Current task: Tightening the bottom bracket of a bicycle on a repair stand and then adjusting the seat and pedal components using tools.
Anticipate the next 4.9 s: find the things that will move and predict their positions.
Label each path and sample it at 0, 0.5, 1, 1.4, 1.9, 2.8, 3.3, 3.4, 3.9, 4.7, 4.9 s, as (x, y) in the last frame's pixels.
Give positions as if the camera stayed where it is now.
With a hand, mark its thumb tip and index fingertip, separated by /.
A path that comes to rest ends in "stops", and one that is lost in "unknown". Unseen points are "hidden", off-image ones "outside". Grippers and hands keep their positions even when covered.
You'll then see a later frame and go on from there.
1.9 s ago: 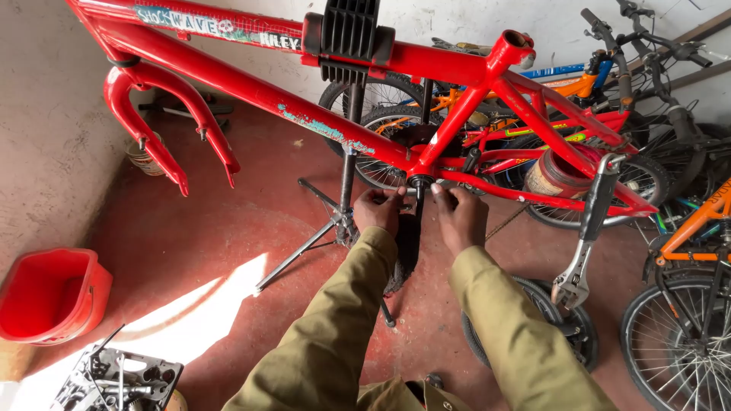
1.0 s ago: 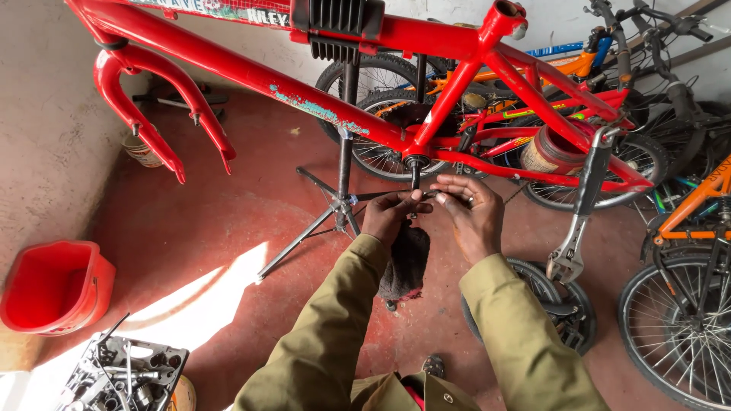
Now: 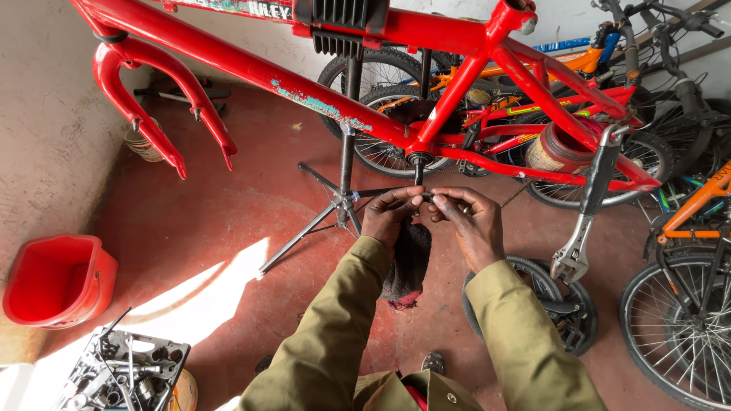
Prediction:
small metal lock nut: (427, 198) (427, 201) (421, 220) (418, 227) (417, 217) (420, 184) (420, 166) (421, 164) (422, 162) stops
black crank arm: (419, 176) (419, 176) (419, 176) (419, 176) (419, 176) (419, 176) (419, 176) (419, 176) (419, 176) (408, 192) (407, 196)
dark grey rag: (408, 265) (410, 270) (410, 279) (419, 283) (417, 262) (415, 246) (416, 239) (416, 238) (417, 236) (400, 251) (390, 249)
left hand: (423, 200)/(417, 188) (424, 206)/(417, 186) (423, 220)/(415, 222) (419, 224)/(417, 232) (413, 220)/(409, 212) (416, 182)/(408, 183) (416, 170)/(408, 174) (415, 169)/(409, 173) (420, 161)/(413, 172) (419, 199)/(418, 190) (416, 203)/(420, 189)
right hand: (436, 197)/(437, 189) (431, 207)/(437, 189) (432, 221)/(431, 210) (424, 227)/(419, 220) (422, 216)/(424, 211) (420, 190)/(428, 174) (428, 165)/(431, 162) (427, 164)/(431, 160) (430, 162)/(434, 160) (413, 160)/(426, 168) (412, 162)/(425, 166)

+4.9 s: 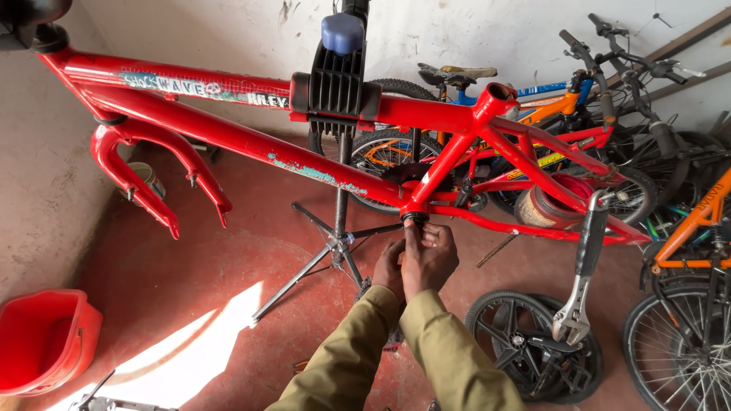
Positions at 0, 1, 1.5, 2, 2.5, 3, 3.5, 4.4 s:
dark grey rag: (388, 308) (332, 299) stops
left hand: (413, 259)/(416, 244) (391, 251)/(396, 245) (393, 251)/(395, 246) (393, 251)/(394, 247) stops

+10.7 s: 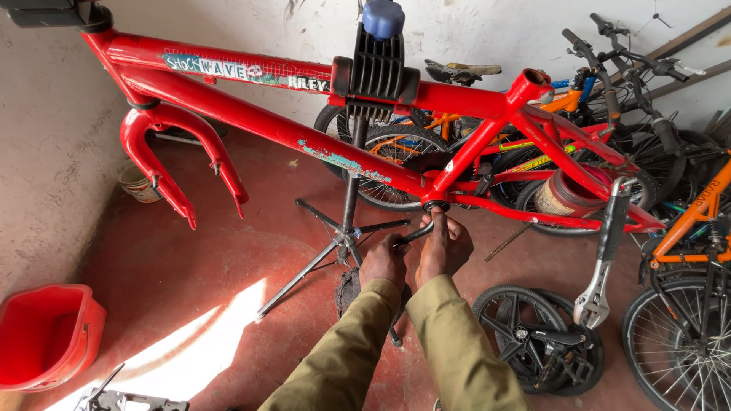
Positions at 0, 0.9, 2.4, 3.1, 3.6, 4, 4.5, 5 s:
black crank arm: (415, 234) (433, 221) (427, 231) (427, 231) (427, 232) (422, 237) (419, 239) (425, 235)
dark grey rag: (348, 292) (360, 289) stops
left hand: (407, 246)/(403, 243) (408, 252)/(406, 246) (415, 253)/(410, 252) (415, 251)/(410, 254) (418, 250)/(409, 256) (415, 251)/(408, 251) stops

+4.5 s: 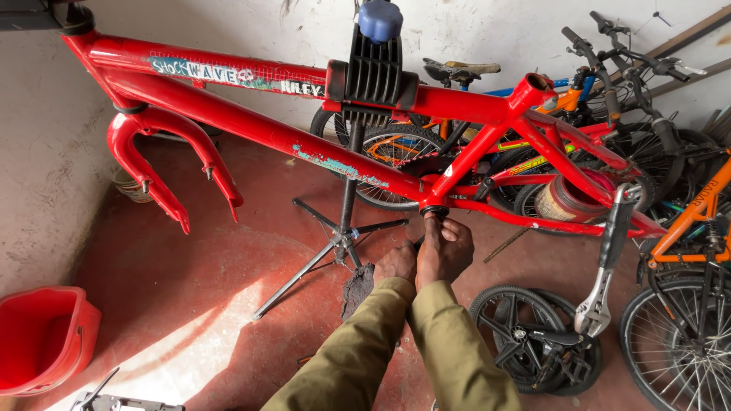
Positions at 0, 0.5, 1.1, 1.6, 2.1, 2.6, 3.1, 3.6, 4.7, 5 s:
black crank arm: (418, 242) (423, 238) (432, 226) (430, 229) (431, 228) (433, 226) (431, 230) (419, 244) (430, 231) (424, 236)
right hand: (427, 215)/(438, 219) (433, 212)/(431, 220) (426, 234)/(441, 219) (425, 239)/(440, 217) (421, 224)/(422, 217) (427, 235)/(448, 214) (425, 241)/(441, 217) (427, 236)/(429, 221) (425, 242)/(446, 214) (429, 243)/(432, 220)

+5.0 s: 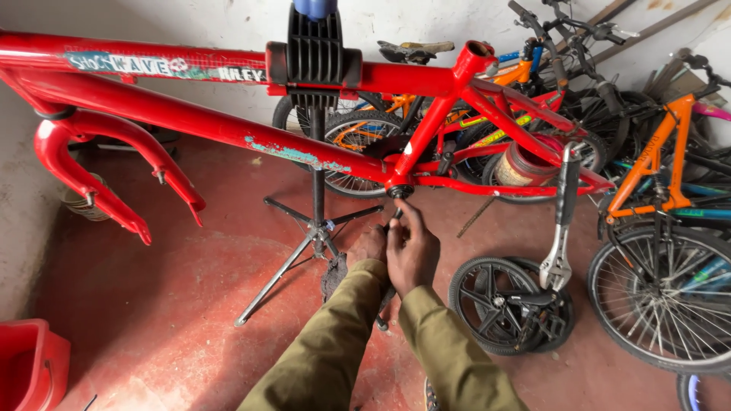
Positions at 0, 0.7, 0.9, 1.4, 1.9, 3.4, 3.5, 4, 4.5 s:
right hand: (397, 223)/(397, 200) (391, 224)/(408, 191) (393, 225)/(397, 193) (400, 203)/(412, 204) (393, 194)/(408, 203) (401, 197)/(409, 203) (400, 199)/(409, 199) (394, 195)/(405, 203) (406, 196)/(403, 210)

